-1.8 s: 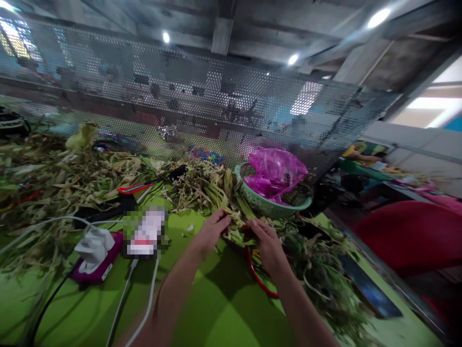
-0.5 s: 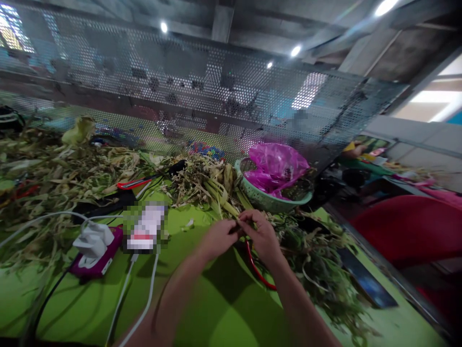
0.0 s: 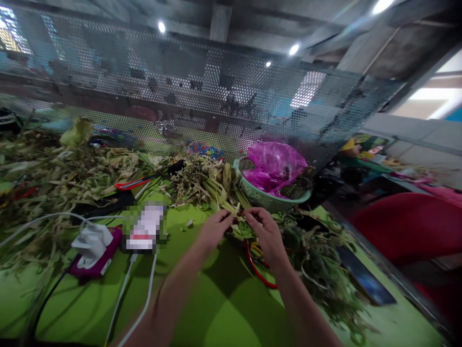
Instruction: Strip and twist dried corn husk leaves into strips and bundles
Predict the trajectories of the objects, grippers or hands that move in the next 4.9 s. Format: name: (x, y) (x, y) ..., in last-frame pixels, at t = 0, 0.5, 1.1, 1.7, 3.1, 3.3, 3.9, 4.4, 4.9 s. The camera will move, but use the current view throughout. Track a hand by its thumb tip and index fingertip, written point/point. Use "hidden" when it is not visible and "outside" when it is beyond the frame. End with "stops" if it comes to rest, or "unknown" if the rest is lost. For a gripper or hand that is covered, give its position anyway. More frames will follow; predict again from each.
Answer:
left hand: (238, 216)/(240, 219) (234, 215)/(234, 219) (237, 214)/(234, 219) (244, 225)/(240, 229) (241, 229)/(240, 223) (243, 222)/(239, 217) (239, 218)/(235, 221) (240, 219)/(237, 216) (241, 220)/(242, 217)
right hand: (247, 214)/(245, 214) (241, 221)/(243, 227) (245, 219)/(246, 226) (242, 219)/(244, 222) (242, 217)/(244, 222) (242, 217)/(239, 219) (238, 223)/(233, 221) (243, 219)/(242, 222) (244, 218)/(246, 216)

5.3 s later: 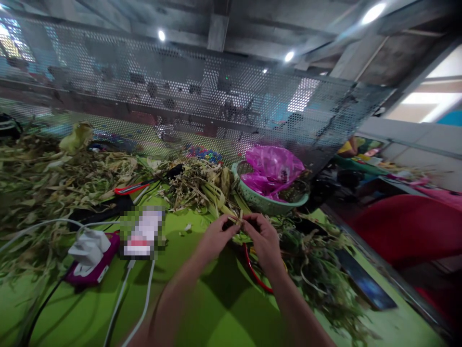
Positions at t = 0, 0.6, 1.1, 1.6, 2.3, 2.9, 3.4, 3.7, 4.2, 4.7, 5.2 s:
left hand: (242, 225)/(242, 223) (241, 223)/(236, 223) (237, 221)/(234, 223) (241, 231)/(241, 228) (245, 231)/(238, 223) (236, 225)/(234, 222) (238, 225)/(237, 222) (238, 225)/(235, 222) (237, 227)/(233, 222) (242, 231)/(238, 225) (242, 236)/(241, 228)

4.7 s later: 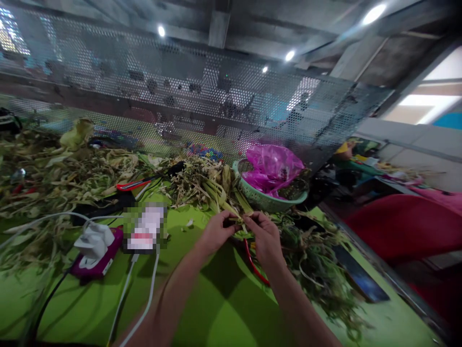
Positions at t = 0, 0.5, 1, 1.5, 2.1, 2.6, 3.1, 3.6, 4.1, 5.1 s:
thin frayed corn husk strip: (240, 222) (242, 221) (246, 223) (238, 219) (231, 218) (228, 215) (227, 215) (233, 215) (238, 220) (242, 223)
left hand: (244, 227)/(241, 221) (244, 231)/(243, 224) (246, 229)/(242, 230) (231, 220)/(237, 216) (234, 213)/(227, 211) (229, 210)/(221, 210) (229, 210)/(221, 212) (232, 212)/(229, 213) (234, 221)/(237, 223) (242, 230)/(241, 228)
right hand: (245, 216)/(246, 218) (247, 216)/(248, 215) (252, 213)/(254, 214) (243, 219)/(244, 219) (229, 225)/(232, 222) (231, 225)/(234, 223) (230, 224)/(230, 219) (237, 218)/(238, 215) (241, 217)/(242, 218) (244, 217)/(246, 220)

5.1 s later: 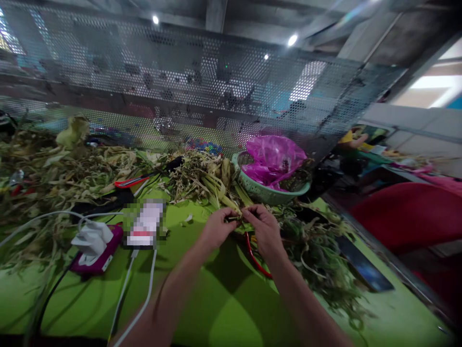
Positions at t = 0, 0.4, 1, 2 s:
thin frayed corn husk strip: (240, 216) (241, 215) (244, 217) (220, 213)
left hand: (241, 223)/(241, 221) (228, 204)/(232, 206) (235, 221)/(237, 221) (222, 200)/(218, 203)
right hand: (243, 210)/(245, 213) (261, 201)/(262, 203) (256, 203)/(259, 205) (329, 191)/(343, 189)

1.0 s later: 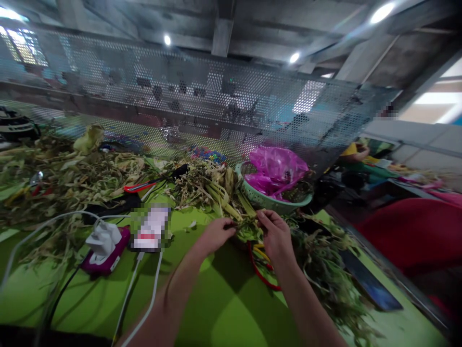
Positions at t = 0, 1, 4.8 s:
thin frayed corn husk strip: (246, 226) (223, 220) (218, 225)
left hand: (238, 229)/(240, 229) (225, 208)/(222, 211) (223, 208)/(218, 210)
right hand: (258, 212)/(261, 214) (331, 203)/(345, 202) unknown

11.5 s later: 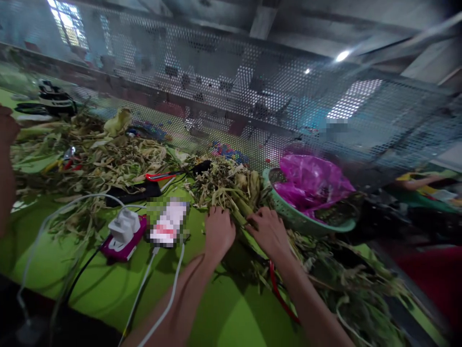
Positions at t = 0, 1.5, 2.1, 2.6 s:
long yellow-green corn husk leaf: (243, 206) (254, 203) (263, 199) (235, 202)
left hand: (230, 221)/(229, 217) (223, 211)/(224, 197) (221, 215)/(219, 202) (250, 217)/(250, 216)
right hand: (250, 224)/(250, 222) (267, 220)/(268, 221) (270, 216)/(275, 217) (253, 224)/(250, 221)

